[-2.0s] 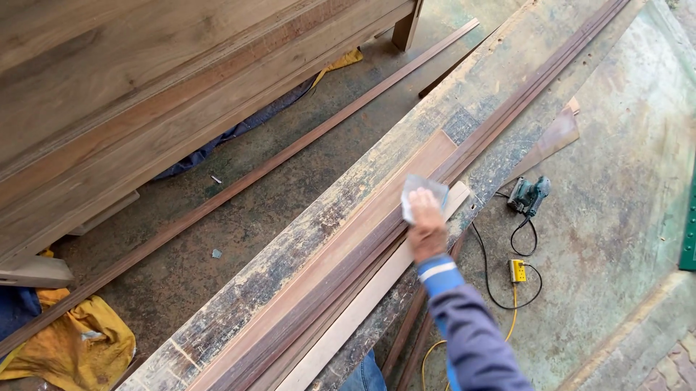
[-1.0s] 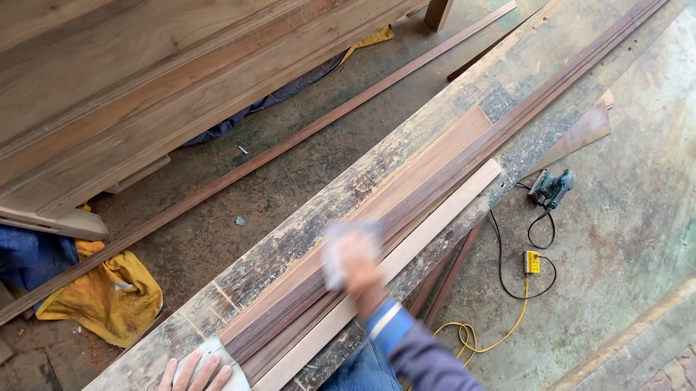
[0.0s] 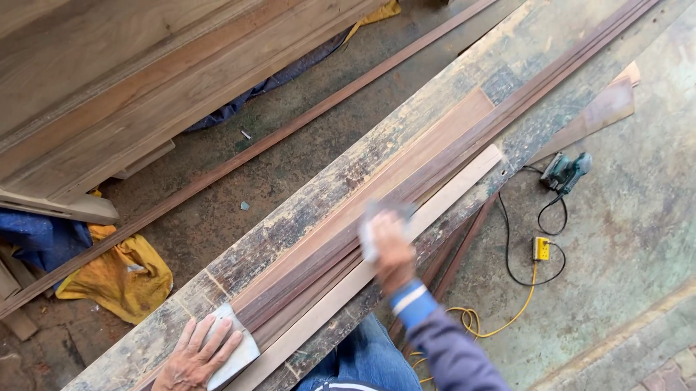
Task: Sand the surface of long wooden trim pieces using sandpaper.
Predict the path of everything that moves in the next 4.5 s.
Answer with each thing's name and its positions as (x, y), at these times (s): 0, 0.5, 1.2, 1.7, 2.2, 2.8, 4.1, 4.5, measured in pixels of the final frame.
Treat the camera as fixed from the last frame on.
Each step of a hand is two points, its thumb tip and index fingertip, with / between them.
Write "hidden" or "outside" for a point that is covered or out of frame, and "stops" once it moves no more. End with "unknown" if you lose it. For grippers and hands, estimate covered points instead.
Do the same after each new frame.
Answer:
grey sandpaper with blue backing: (385, 226) (360, 246) (435, 186) (315, 263) (275, 317) (273, 310) (250, 329) (302, 294)
whitish folded sandpaper: (229, 344) (228, 340) (228, 340) (231, 338) (197, 380) (197, 380) (195, 380) outside
long dark wooden trim piece: (424, 182) (420, 186) (408, 192) (405, 196) (372, 235) (351, 250) (330, 271) (263, 319)
left hand: (230, 369)/(238, 332) (225, 360)/(242, 327) (230, 365)/(236, 331) (208, 350)/(244, 322) outside/(214, 369) outside/(211, 367) outside/(207, 368) outside
right hand: (368, 233)/(374, 219) (344, 252)/(348, 240) (425, 192)/(430, 190) (318, 272)/(309, 256) (270, 336)/(261, 316) (270, 323)/(263, 309) (245, 342)/(241, 325) (292, 303)/(292, 286)

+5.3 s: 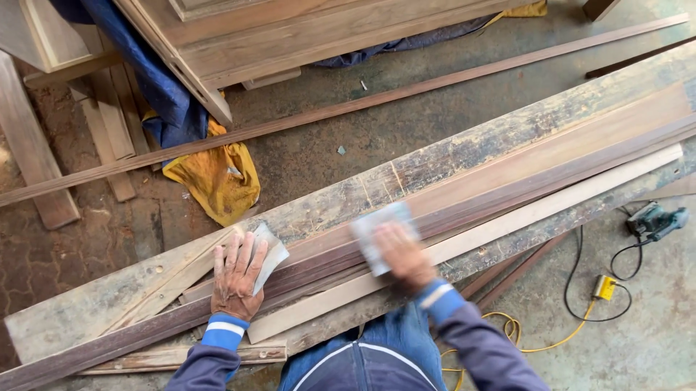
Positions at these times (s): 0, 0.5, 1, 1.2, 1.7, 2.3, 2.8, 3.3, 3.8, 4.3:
grey sandpaper with blue backing: (385, 235) (412, 230) (432, 223) (414, 230) (422, 223) (573, 164) (572, 166) (571, 167) (569, 166) (393, 234)
whitish folded sandpaper: (264, 255) (264, 258) (267, 253) (267, 254) (268, 255) (288, 274) (455, 211) (505, 191) (290, 291) (247, 282)
long dark wooden trim piece: (430, 224) (453, 216) (395, 238) (377, 245) (382, 244) (468, 210) (504, 195) (534, 181) (445, 219) (350, 257)
left hand: (256, 275)/(265, 241) (257, 284)/(265, 244) (258, 282)/(267, 244) (260, 284)/(268, 243) (261, 286)/(268, 244) (267, 289)/(303, 266) (443, 225)/(471, 201) (496, 205)/(522, 180) (281, 326)/(301, 276) (243, 305)/(259, 269)
right hand: (386, 252)/(376, 235) (413, 242)/(407, 226) (425, 237)/(427, 220) (404, 245)/(407, 226) (407, 237)/(412, 221) (566, 174)/(563, 161) (561, 185)/(561, 164) (560, 186)/(562, 164) (562, 185)/(558, 165) (383, 254)/(380, 232)

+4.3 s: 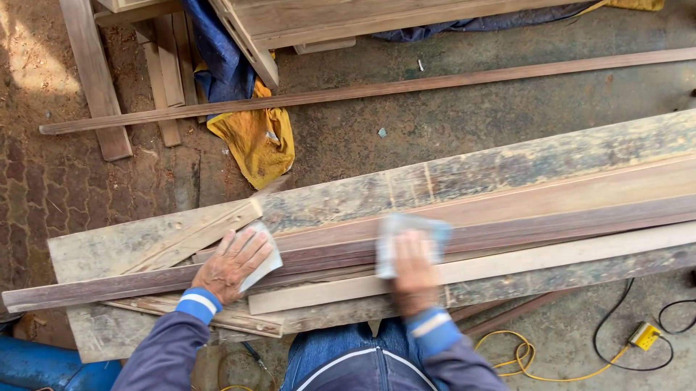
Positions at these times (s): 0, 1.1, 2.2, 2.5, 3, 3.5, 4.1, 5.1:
grey sandpaper with blue backing: (412, 242) (464, 233) (416, 242) (335, 250) (410, 236) (550, 220) (605, 215) (624, 212)
whitish folded sandpaper: (258, 255) (260, 252) (215, 237) (211, 236) (211, 234) (471, 234) (482, 234) (487, 235)
long dark wooden trim piece: (364, 252) (404, 244) (338, 256) (390, 246) (471, 239) (614, 216) outside outside
left hand: (251, 276)/(271, 245) (256, 272)/(270, 244) (214, 243)/(194, 219) (210, 244)/(191, 218) (211, 243)/(188, 221) (458, 256)/(489, 224) (475, 250)/(494, 222) (486, 254)/(501, 223)
right hand: (397, 259)/(399, 237) (441, 240)/(455, 226) (409, 261)/(394, 237) (334, 270)/(320, 250) (407, 247)/(408, 228) (540, 237)/(541, 214) (590, 230)/(603, 214) (618, 213)/(628, 204)

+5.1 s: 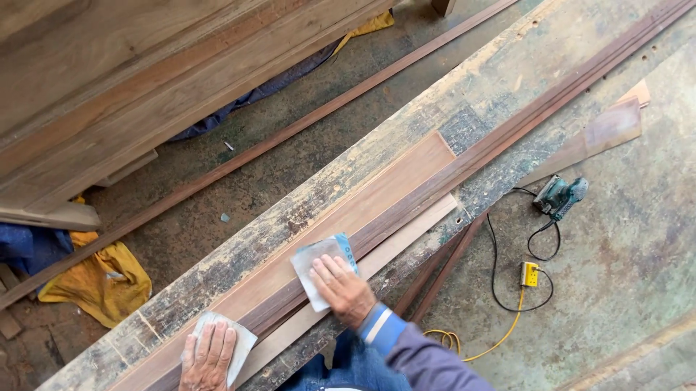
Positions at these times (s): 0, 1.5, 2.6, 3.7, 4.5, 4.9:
grey sandpaper with blue backing: (324, 267) (347, 247) (278, 297) (272, 303) (439, 169) (437, 174)
whitish folded sandpaper: (224, 346) (230, 345) outside outside (391, 213) (352, 260)
long dark wooden trim piece: (402, 213) (394, 222) (329, 266) (342, 255) (416, 197) (410, 207)
left hand: (237, 360)/(230, 330) (245, 363)/(236, 327) outside/(157, 384) outside (376, 234)/(399, 203) (341, 279)/(364, 245)
right hand: (323, 269)/(322, 260) (330, 258)/(336, 244) (262, 304)/(269, 294) (263, 312)/(263, 296) (436, 183)/(429, 169) (435, 188)/(427, 171)

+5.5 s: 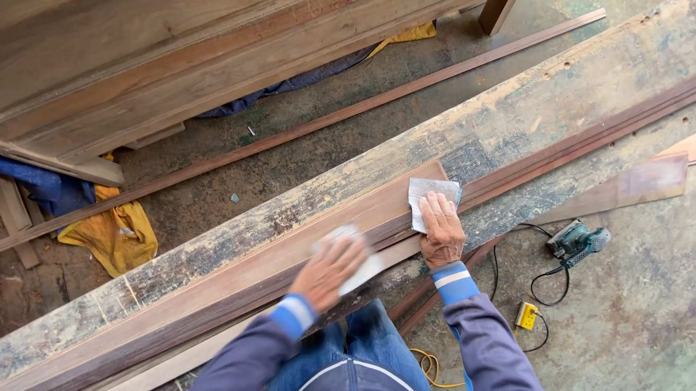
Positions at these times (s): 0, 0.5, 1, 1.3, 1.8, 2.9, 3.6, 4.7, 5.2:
grey sandpaper with blue backing: (434, 201) (435, 197) (473, 181) (473, 181) (472, 180) (440, 207) (422, 213) (490, 181) (480, 182)
whitish folded sandpaper: (349, 258) (314, 277) (425, 221) (347, 261) (335, 264) (288, 285) stops
long dark wooden trim piece: (399, 230) (399, 228) (448, 202) (434, 211) (434, 209) (493, 183) (477, 190) (522, 169) (516, 173)
left hand: (336, 271)/(367, 245) (302, 299)/(332, 266) (411, 238)/(441, 214) (329, 277)/(367, 249) (322, 277)/(350, 257) (285, 304)/(304, 284) (282, 300)/(304, 282) (283, 308)/(300, 284) (282, 302)/(301, 283)
right hand: (430, 217)/(423, 199) (441, 212)/(429, 194) (468, 194)/(464, 178) (466, 194)/(465, 179) (463, 197)/(461, 180) (426, 210)/(433, 200) (416, 227)/(417, 211) (454, 193)/(460, 186) (446, 195)/(449, 197)

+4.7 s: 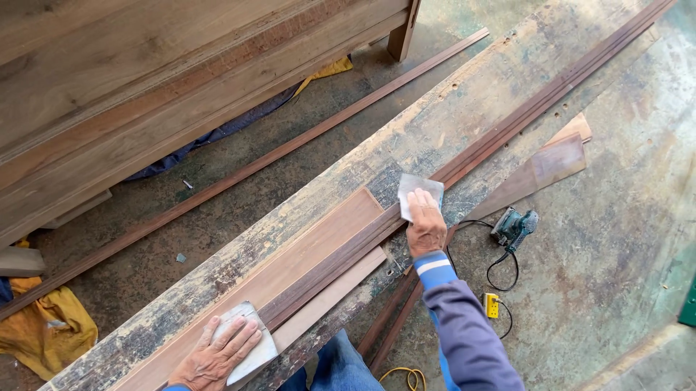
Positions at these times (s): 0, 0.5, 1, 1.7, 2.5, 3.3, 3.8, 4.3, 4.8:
grey sandpaper with blue backing: (420, 194) (411, 197) (419, 196) (342, 272) (367, 251) (420, 207) (403, 217) (411, 208) (384, 221)
long dark wooden trim piece: (444, 179) (440, 183) (394, 220) (403, 214) (409, 207) (393, 219) (377, 236) (379, 232) (418, 199)
right hand: (392, 211)/(396, 204) (385, 215)/(388, 216) (389, 212)/(392, 210) (342, 265)/(344, 255) (351, 261)/(356, 247) (400, 220)/(408, 215) (386, 229)/(392, 218) (397, 219)/(399, 215) (371, 229)/(374, 223)

